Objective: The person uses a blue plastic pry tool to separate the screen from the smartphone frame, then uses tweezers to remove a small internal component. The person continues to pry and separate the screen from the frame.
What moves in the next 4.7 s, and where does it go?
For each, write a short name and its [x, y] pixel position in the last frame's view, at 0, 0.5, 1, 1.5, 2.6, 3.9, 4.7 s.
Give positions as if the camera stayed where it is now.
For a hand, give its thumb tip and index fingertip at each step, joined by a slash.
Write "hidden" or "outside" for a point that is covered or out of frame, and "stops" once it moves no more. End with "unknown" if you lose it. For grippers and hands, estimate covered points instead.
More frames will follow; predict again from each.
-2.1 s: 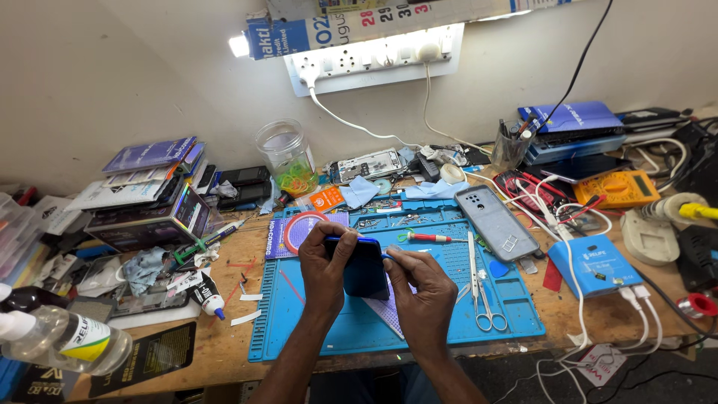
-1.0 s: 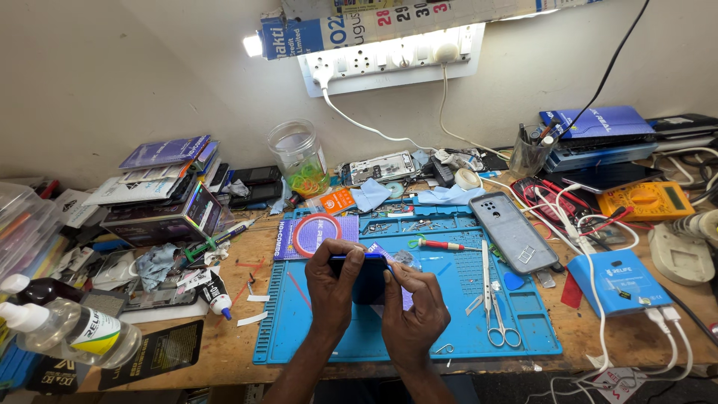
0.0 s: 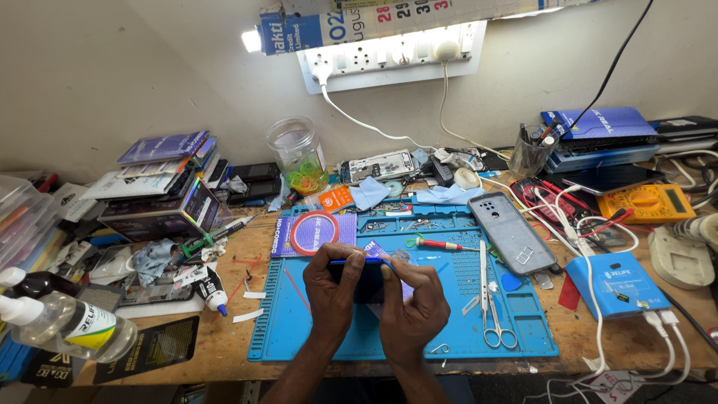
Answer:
right hand: [384, 266]/[391, 262] [395, 278]/[402, 265] [387, 276]/[392, 271] [382, 273]/[390, 275] [386, 276]/[390, 272] [398, 274]/[399, 264] [391, 274]/[395, 267]

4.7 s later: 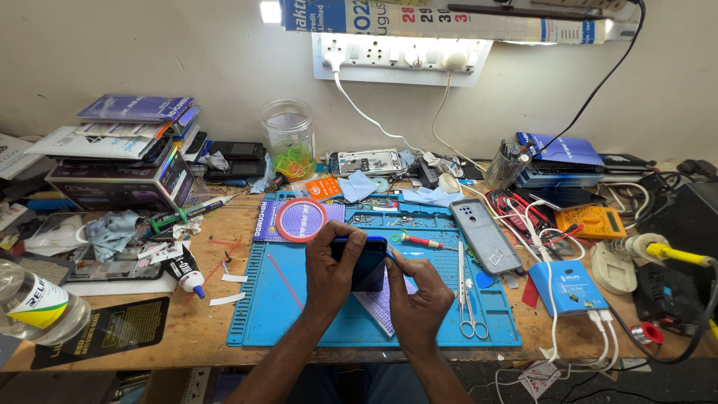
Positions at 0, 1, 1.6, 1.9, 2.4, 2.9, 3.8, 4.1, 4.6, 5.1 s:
smartphone body with black screen: [367, 264] [368, 263] [370, 263] [352, 264] [362, 252] [364, 259] [354, 273] [352, 274] [348, 274] [349, 268]
blue smartphone back frame: [369, 261] [370, 260] [372, 259] [355, 261] [375, 251] [372, 258] [366, 279] [362, 281] [354, 278] [349, 281]
blue plastic pry pick: [389, 254] [390, 246] [388, 246] [398, 266] [402, 258] [402, 258] hidden hidden hidden hidden
left hand: [363, 235]/[361, 240] [365, 240]/[361, 245] [368, 244]/[365, 248] [349, 219]/[348, 229] [363, 210]/[359, 198] [374, 260]/[368, 219] [371, 290]/[367, 234] [369, 294]/[366, 239] [364, 286]/[367, 245] [351, 266]/[363, 236]
right hand: [387, 261]/[392, 255] [386, 255]/[393, 249] [395, 255]/[393, 243] [401, 267]/[398, 249] [372, 268]/[364, 248] [370, 278]/[368, 254] [392, 239]/[381, 229] [388, 241]/[380, 233] [388, 241]/[375, 237] [388, 246]/[375, 238]

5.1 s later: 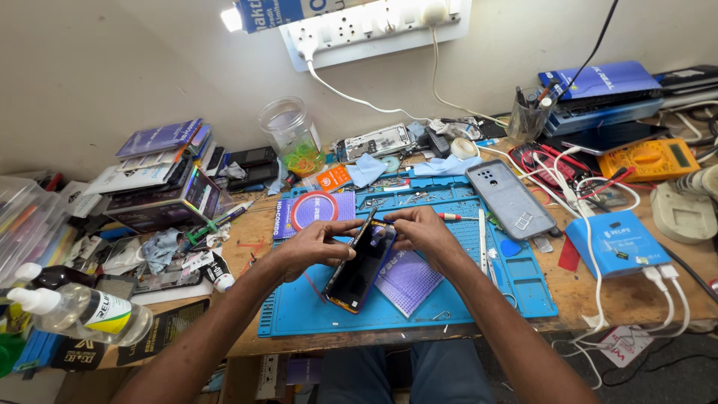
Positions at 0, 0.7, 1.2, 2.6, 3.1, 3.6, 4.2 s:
smartphone body with black screen: [351, 256] [340, 249] [338, 260] [415, 268] [418, 271] [443, 248] [594, 338]
blue smartphone back frame: [361, 267] [360, 269] [327, 238] stops
left hand: [349, 254]/[364, 221] [338, 247]/[352, 229] [337, 260]/[354, 237] [408, 265]/[394, 226] [414, 268]/[394, 230] [446, 243]/[435, 211] [536, 324]/[544, 308]
right hand: [393, 226]/[381, 220] [395, 228]/[384, 224] [348, 282]/[350, 245] [410, 231]/[413, 234] [421, 235]/[427, 238] [470, 299]/[482, 259] outside/[684, 347]

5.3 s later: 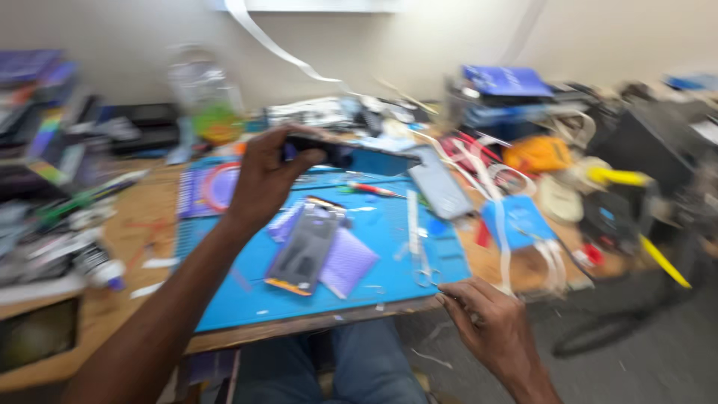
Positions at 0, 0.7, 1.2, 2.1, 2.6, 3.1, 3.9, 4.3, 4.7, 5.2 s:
smartphone body with black screen: [350, 156] [327, 159] [375, 218] [343, 182] [376, 213] [382, 220] [380, 213] stops
long metal tweezers: [412, 220] [412, 220] [412, 220] [389, 270] [471, 282] [444, 281] [416, 281] [406, 276] stops
left hand: [320, 159]/[320, 146] [304, 166]/[301, 153] [349, 218]/[351, 206] [318, 186]/[319, 177] [351, 218]/[352, 204] [358, 226]/[366, 210] stops
right hand: [444, 291]/[444, 280] [420, 241]/[421, 231] [428, 241]/[438, 228] [398, 259]/[380, 285] [497, 278]/[470, 279] [419, 261]/[423, 246] [390, 247]/[391, 232] stops

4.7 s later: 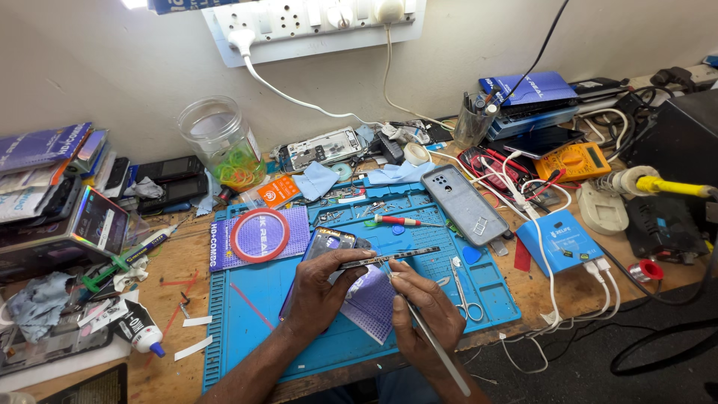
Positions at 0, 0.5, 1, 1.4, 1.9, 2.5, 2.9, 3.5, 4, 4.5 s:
smartphone body with black screen: [387, 258] [388, 258] [389, 258] [389, 259] [387, 258] [390, 260] [390, 259] [392, 257] [372, 255] [373, 248]
long metal tweezers: [426, 330] [426, 332] [418, 342] [418, 338] [432, 331] [435, 320] [445, 319] [434, 327] hidden hidden
left hand: [364, 271]/[369, 252] [366, 271]/[371, 252] [365, 269]/[370, 252] [364, 273]/[370, 254] [364, 272]/[369, 254] [365, 273]/[370, 255] [366, 272]/[371, 254] [365, 271]/[370, 252] [348, 268]/[353, 248] [352, 262]/[355, 242]
right hand: [399, 294]/[396, 279] [398, 296]/[396, 281] [386, 306]/[387, 289] [385, 300]/[386, 282] [395, 297]/[395, 282] [391, 285]/[391, 274] [408, 285]/[407, 274] [391, 292]/[391, 281] [393, 332]/[399, 321] [389, 315]/[390, 310]

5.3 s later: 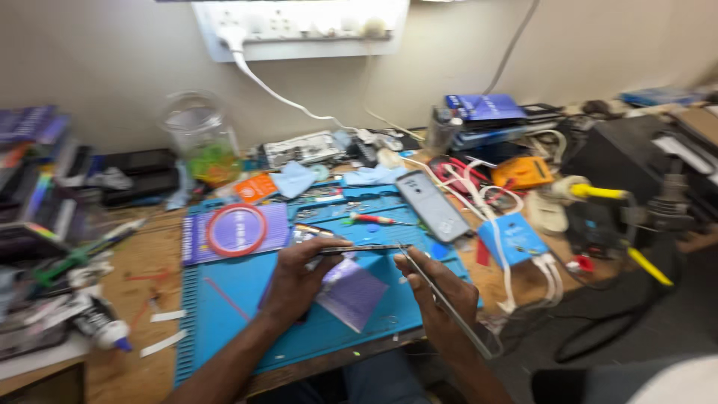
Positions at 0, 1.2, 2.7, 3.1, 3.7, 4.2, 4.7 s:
smartphone body with black screen: [365, 248] [304, 203] [339, 245] [332, 253] hidden hidden [344, 249]
long metal tweezers: [445, 302] [420, 285] hidden hidden hidden hidden hidden
left hand: [339, 258]/[344, 243] [277, 217]/[273, 205] [321, 248]/[323, 236] [335, 261]/[337, 248] [370, 243]/[372, 229] [385, 227]/[389, 214] [338, 258]/[342, 245]
right hand: [413, 274]/[411, 248] [396, 275]/[414, 290] [370, 270]/[368, 259] [346, 264]/[342, 253] [400, 246]/[399, 233] [412, 252]/[407, 243] [368, 259]/[359, 250]

